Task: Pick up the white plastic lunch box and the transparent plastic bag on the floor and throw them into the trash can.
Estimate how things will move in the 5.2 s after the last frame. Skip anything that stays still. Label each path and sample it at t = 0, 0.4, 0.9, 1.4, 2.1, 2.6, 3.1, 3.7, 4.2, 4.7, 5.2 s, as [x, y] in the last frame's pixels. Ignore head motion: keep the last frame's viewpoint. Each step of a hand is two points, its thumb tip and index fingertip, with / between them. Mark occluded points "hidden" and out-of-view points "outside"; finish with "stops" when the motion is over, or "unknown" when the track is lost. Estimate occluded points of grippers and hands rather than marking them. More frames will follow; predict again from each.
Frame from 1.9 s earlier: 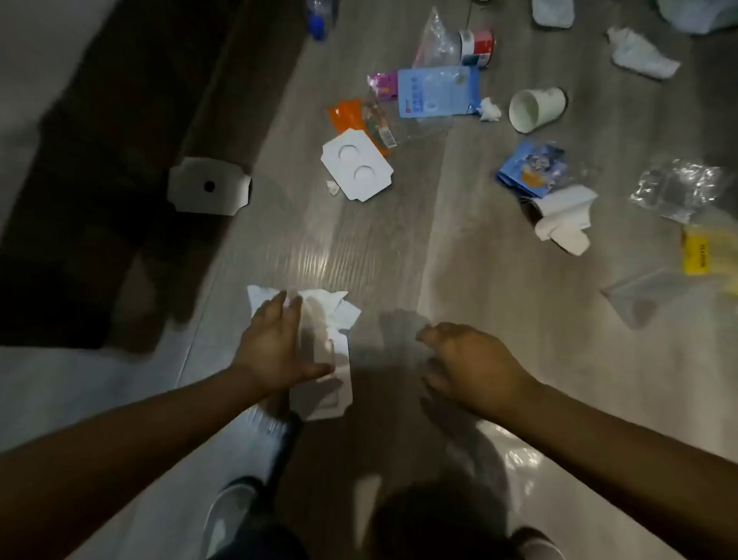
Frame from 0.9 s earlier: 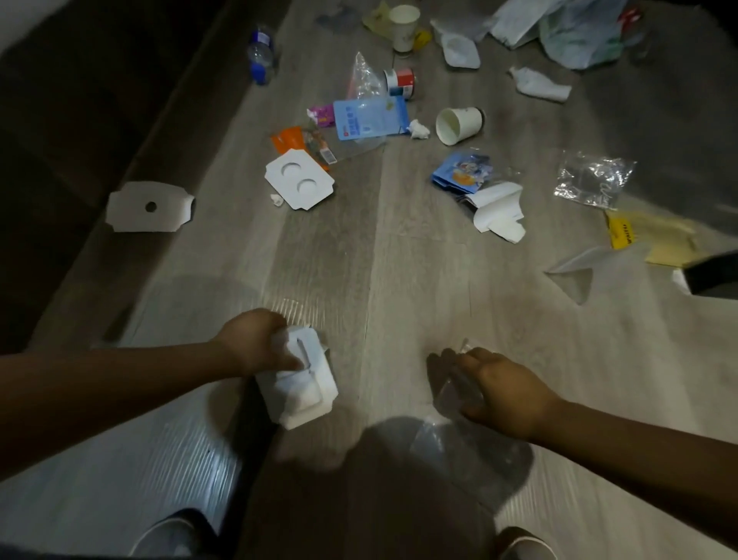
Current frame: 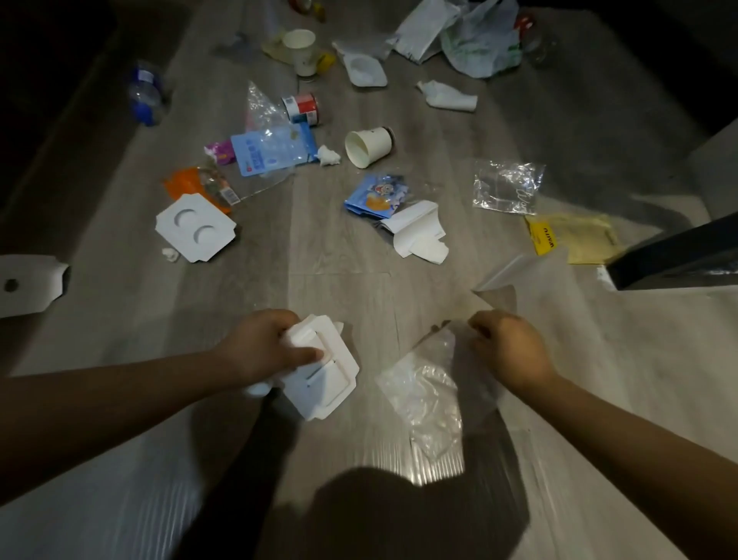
white plastic lunch box: [319, 367] [357, 347] [344, 343] [336, 342] [337, 340] [323, 325] [312, 312] [311, 314] [310, 314] [307, 334] [299, 338]
transparent plastic bags: [438, 393] [465, 356] [446, 365] [457, 332] [467, 328] [428, 294] [418, 283] [408, 279] [398, 296] [389, 326] [396, 322]
torn white paper carton: [414, 226] [414, 226] [414, 226] [414, 226] [414, 226] [414, 226] [386, 199] [377, 204] [416, 240] [427, 276] [414, 292]
left hand: [319, 353]/[303, 347] [356, 333]/[345, 324] [340, 328]/[331, 319] [333, 328]/[324, 321] [334, 325]/[323, 318] [322, 311]/[308, 302] [304, 297]/[293, 284] [302, 297]/[292, 288] [304, 296]/[294, 286] [303, 315]/[292, 306] [296, 319]/[287, 312]
right hand: [469, 332]/[467, 328] [473, 322]/[517, 247] [446, 354]/[466, 290] [462, 326]/[465, 305] [470, 319]/[479, 297] [439, 284]/[442, 235] [415, 278]/[400, 190] [394, 269]/[365, 184] [398, 278]/[422, 220] [397, 321]/[425, 279] [413, 315]/[418, 302]

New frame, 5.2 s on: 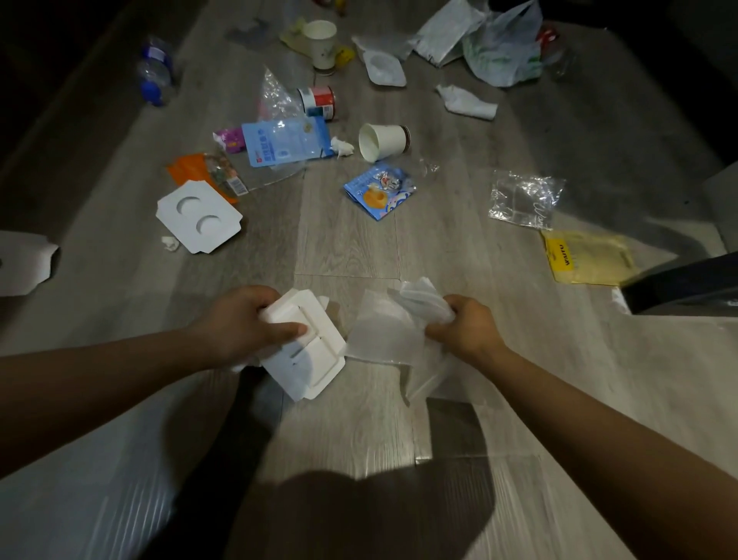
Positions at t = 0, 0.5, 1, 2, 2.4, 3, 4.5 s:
white plastic lunch box: [304, 344] [304, 335] [316, 307] hidden hidden hidden hidden
transparent plastic bags: [409, 335] [452, 336] [471, 326] hidden hidden hidden hidden
torn white paper carton: [424, 301] [474, 299] [504, 282] hidden hidden hidden hidden
left hand: [302, 323]/[292, 315] [300, 315]/[289, 307] [307, 286]/[295, 284] unknown
right hand: [424, 327]/[429, 313] [469, 322]/[476, 309] [489, 320]/[495, 304] unknown

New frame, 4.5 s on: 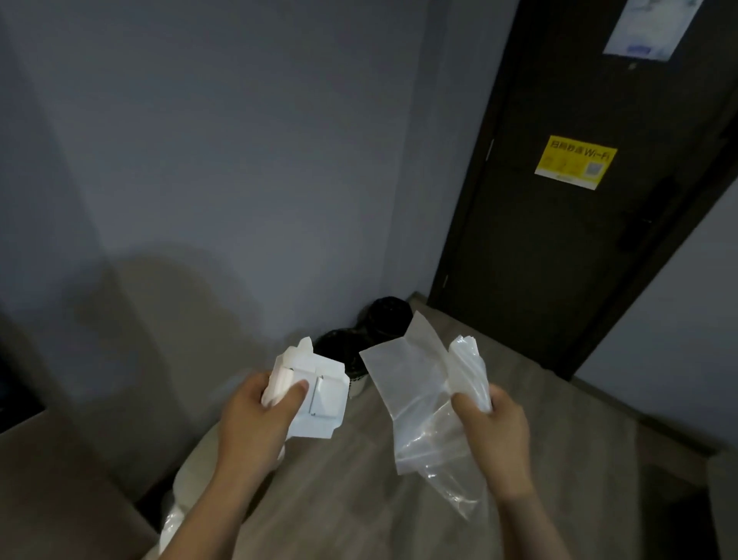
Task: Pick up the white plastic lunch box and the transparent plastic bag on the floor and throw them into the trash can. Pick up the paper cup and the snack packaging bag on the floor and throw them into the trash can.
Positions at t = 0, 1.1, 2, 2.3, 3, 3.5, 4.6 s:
white plastic lunch box: [311, 393] [336, 261] [338, 320] [343, 330] hidden hidden hidden
transparent plastic bags: [429, 404] [392, 301] [374, 355] [373, 368] [350, 375] stops
torn white paper carton: [467, 367] [401, 254] hidden hidden hidden hidden hidden
left hand: [302, 381]/[297, 382] [332, 256]/[328, 260] [335, 318]/[330, 322] [343, 328]/[335, 332] [332, 342]/[331, 345] [330, 340]/[329, 341] [324, 271]/[316, 275]
right hand: [458, 401]/[457, 408] [400, 262]/[403, 268] [376, 310]/[378, 309] [375, 323]/[377, 323] [353, 330]/[359, 327] [358, 333]/[358, 332] [339, 259]/[334, 259]

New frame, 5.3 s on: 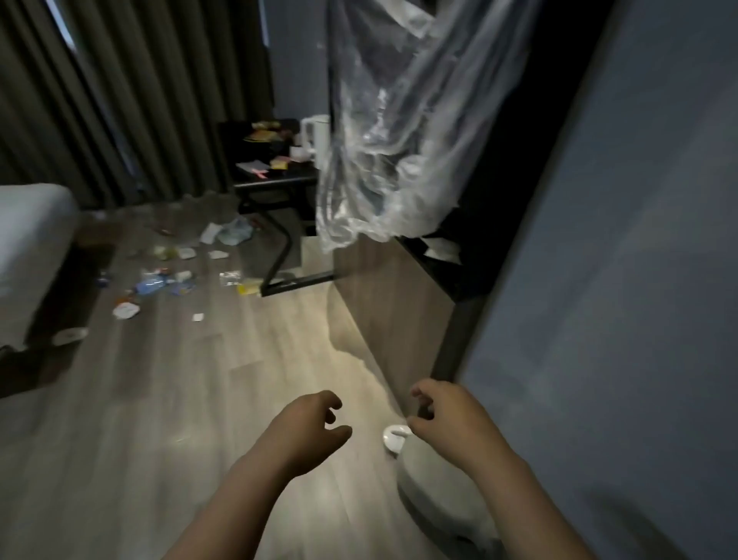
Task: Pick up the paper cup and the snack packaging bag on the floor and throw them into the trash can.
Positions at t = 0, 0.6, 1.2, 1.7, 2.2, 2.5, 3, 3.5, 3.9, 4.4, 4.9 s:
left hand: [350, 422]/[343, 400] [114, 334]/[112, 322] [93, 252]/[87, 252] [13, 229]/[11, 229] [20, 205]/[18, 207] [27, 189]/[25, 192] [20, 189]/[21, 192] [39, 214]/[41, 218] [88, 256]/[89, 258] [126, 297]/[128, 297] [141, 300]/[144, 299]
right hand: [409, 415]/[407, 388] [169, 305]/[171, 289] [142, 231]/[142, 226] [69, 216]/[71, 213] [68, 199]/[71, 198] [75, 186]/[77, 186] [61, 187]/[64, 188] [74, 208]/[80, 209] [114, 252]/[118, 252] [147, 297]/[147, 296] [164, 300]/[165, 299]

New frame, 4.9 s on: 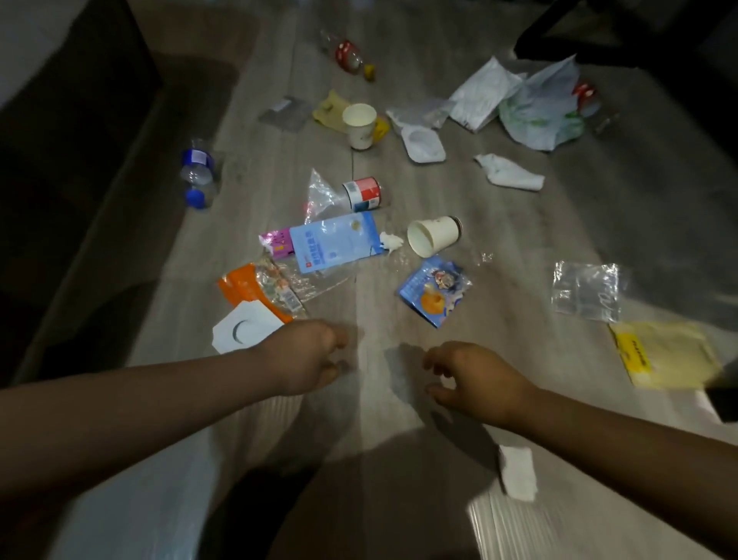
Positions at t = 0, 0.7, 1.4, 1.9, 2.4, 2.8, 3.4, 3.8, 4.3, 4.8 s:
white paper cup: [434, 236] [434, 236] [434, 236] [434, 236] [424, 215] [416, 214] [421, 236] [407, 269] [405, 277] [402, 280]
blue snack bag: [435, 290] [435, 290] [435, 290] [435, 290] [435, 290] [429, 277] [417, 303] [407, 317] stops
small white paper scrap: [518, 472] [519, 477] [476, 367] [443, 308] [427, 283] [427, 283] [427, 283] [433, 324] [436, 340] [432, 334]
left hand: [345, 364]/[347, 347] [369, 391]/[379, 363] [347, 377]/[352, 362] [333, 353]/[329, 349] [329, 342]/[334, 330] [334, 333]/[329, 333] [338, 332]/[340, 321] [329, 344]/[332, 331] [329, 342]/[330, 329] [326, 342]/[330, 325]
right hand: [431, 386]/[421, 363] [507, 477]/[485, 406] [472, 376]/[467, 341] [442, 323]/[437, 243] [431, 275]/[444, 202] [410, 267]/[410, 191] [415, 277]/[424, 207] [412, 334]/[419, 245] [414, 349]/[413, 258] [428, 350]/[408, 262]

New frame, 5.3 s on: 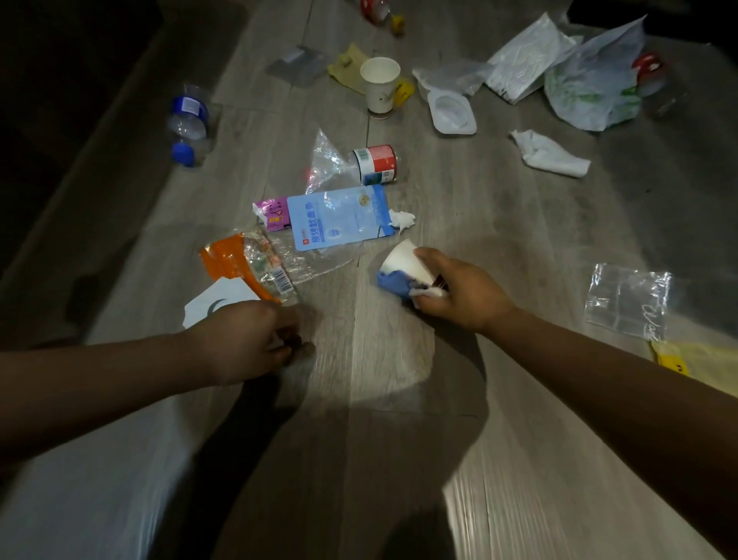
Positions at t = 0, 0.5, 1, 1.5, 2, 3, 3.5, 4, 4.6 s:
white paper cup: [407, 262] [360, 265] [278, 298] [310, 289] [320, 287] [333, 282] [333, 275] [344, 279] [363, 257]
blue snack bag: [398, 284] [370, 314] [301, 351] [331, 341] [337, 340] [349, 335] [348, 329] [356, 334] [373, 317]
small white paper scrap: [428, 294] [352, 340] [74, 428] [187, 376] [214, 371] [268, 369] [247, 388] [279, 382] [329, 290]
white card with a hole: hidden outside outside [91, 351] [125, 363] [163, 375] [149, 342] [207, 383] [233, 368]
white tray with two round recesses: [221, 304] [221, 304] [221, 304] [221, 304] [221, 304] [257, 320] [206, 251] [209, 295] [266, 271]
left hand: [294, 346]/[299, 333] [209, 359]/[209, 335] [101, 408]/[72, 349] [205, 384]/[196, 319] [234, 413]/[228, 300] [249, 343]/[240, 325] [201, 276]/[211, 286] [211, 317]/[211, 313] [245, 293]/[246, 292]
right hand: [413, 298]/[419, 247] [373, 318]/[375, 267] [281, 359]/[285, 294] [317, 346]/[317, 290] [328, 342]/[327, 290] [345, 340]/[344, 283] [342, 335]/[343, 278] [354, 337]/[354, 286] [375, 310]/[379, 254]

